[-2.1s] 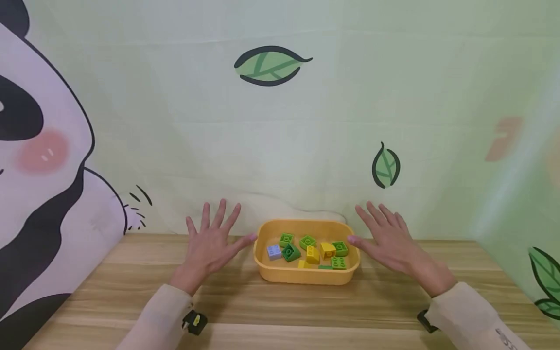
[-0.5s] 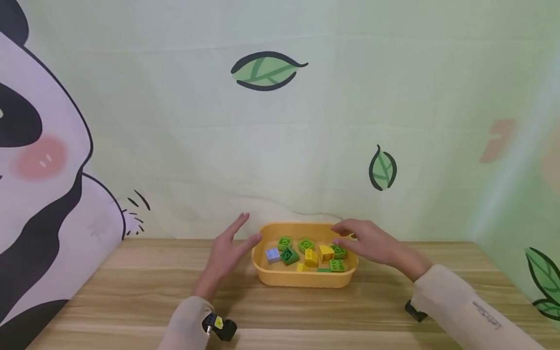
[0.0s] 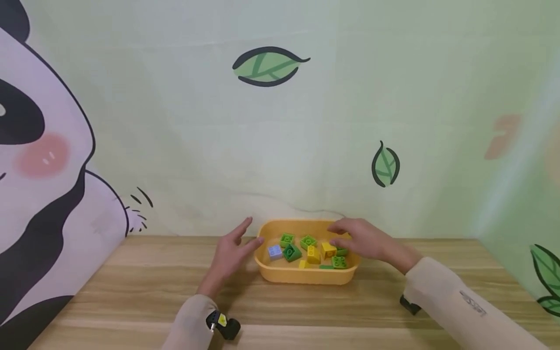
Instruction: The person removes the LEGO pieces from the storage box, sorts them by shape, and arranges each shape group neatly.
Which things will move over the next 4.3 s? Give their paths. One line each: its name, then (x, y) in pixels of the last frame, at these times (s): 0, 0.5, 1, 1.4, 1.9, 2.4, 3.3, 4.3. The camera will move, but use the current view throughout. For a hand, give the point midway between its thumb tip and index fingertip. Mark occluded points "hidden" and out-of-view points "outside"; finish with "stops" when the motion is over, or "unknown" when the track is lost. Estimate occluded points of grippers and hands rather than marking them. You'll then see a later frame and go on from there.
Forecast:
yellow sloped LEGO brick: (328, 250) (328, 250) (328, 250) (328, 250) (328, 249) (327, 250) (324, 241) (306, 247)
right hand: (322, 233) (321, 234) (320, 235) (317, 238) (317, 240) (317, 246) (315, 237) (301, 241)

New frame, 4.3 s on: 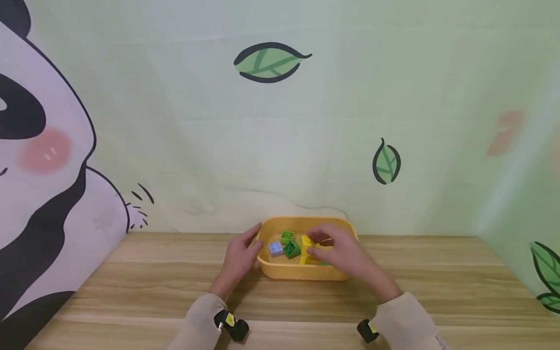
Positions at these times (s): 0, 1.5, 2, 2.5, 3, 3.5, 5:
yellow sloped LEGO brick: (307, 244) (272, 268) (264, 287) (264, 299) (265, 304) stops
right hand: (302, 238) (270, 261) (263, 279) (261, 289) (260, 293) (260, 294) (293, 237)

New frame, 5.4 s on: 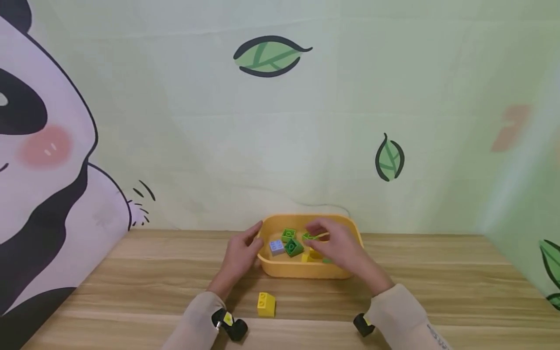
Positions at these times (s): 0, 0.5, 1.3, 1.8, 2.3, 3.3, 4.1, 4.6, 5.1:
yellow sloped LEGO brick: (315, 253) (315, 253) (314, 250) (314, 251) (311, 244) (298, 242) (293, 271) (291, 290) (292, 299)
right hand: (300, 232) (304, 234) (306, 243) (306, 244) (305, 237) (295, 237) (287, 262) (285, 280) (284, 287)

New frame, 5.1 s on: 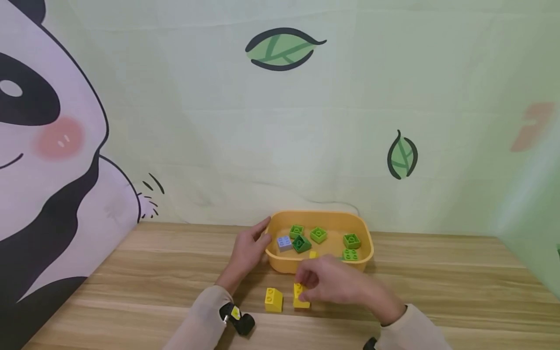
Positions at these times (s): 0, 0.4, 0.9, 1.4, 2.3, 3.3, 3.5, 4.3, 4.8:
right hand: (293, 284) (291, 288) (291, 290) (290, 290) (295, 264) (305, 239) (305, 243) (305, 246) (305, 247)

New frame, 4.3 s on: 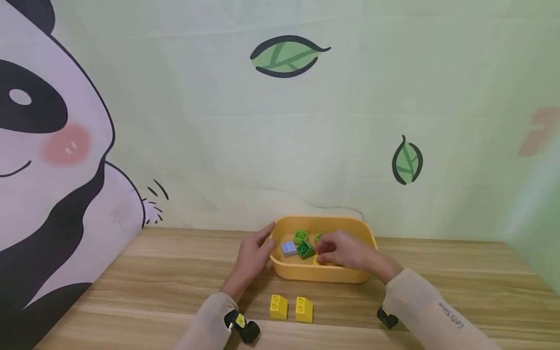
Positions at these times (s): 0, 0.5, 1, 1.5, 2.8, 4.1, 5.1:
yellow sloped LEGO brick: (319, 261) (319, 258) (319, 253) (319, 250) (330, 288) (334, 311) (332, 309)
right hand: (310, 251) (309, 252) (310, 243) (313, 242) (320, 277) (319, 296) (322, 302)

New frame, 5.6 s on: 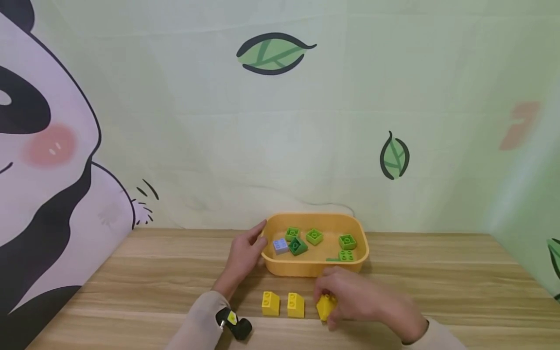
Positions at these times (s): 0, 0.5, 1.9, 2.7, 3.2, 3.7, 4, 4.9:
right hand: (316, 304) (310, 300) (312, 297) (309, 279) (303, 242) (300, 233) (296, 235) (293, 243)

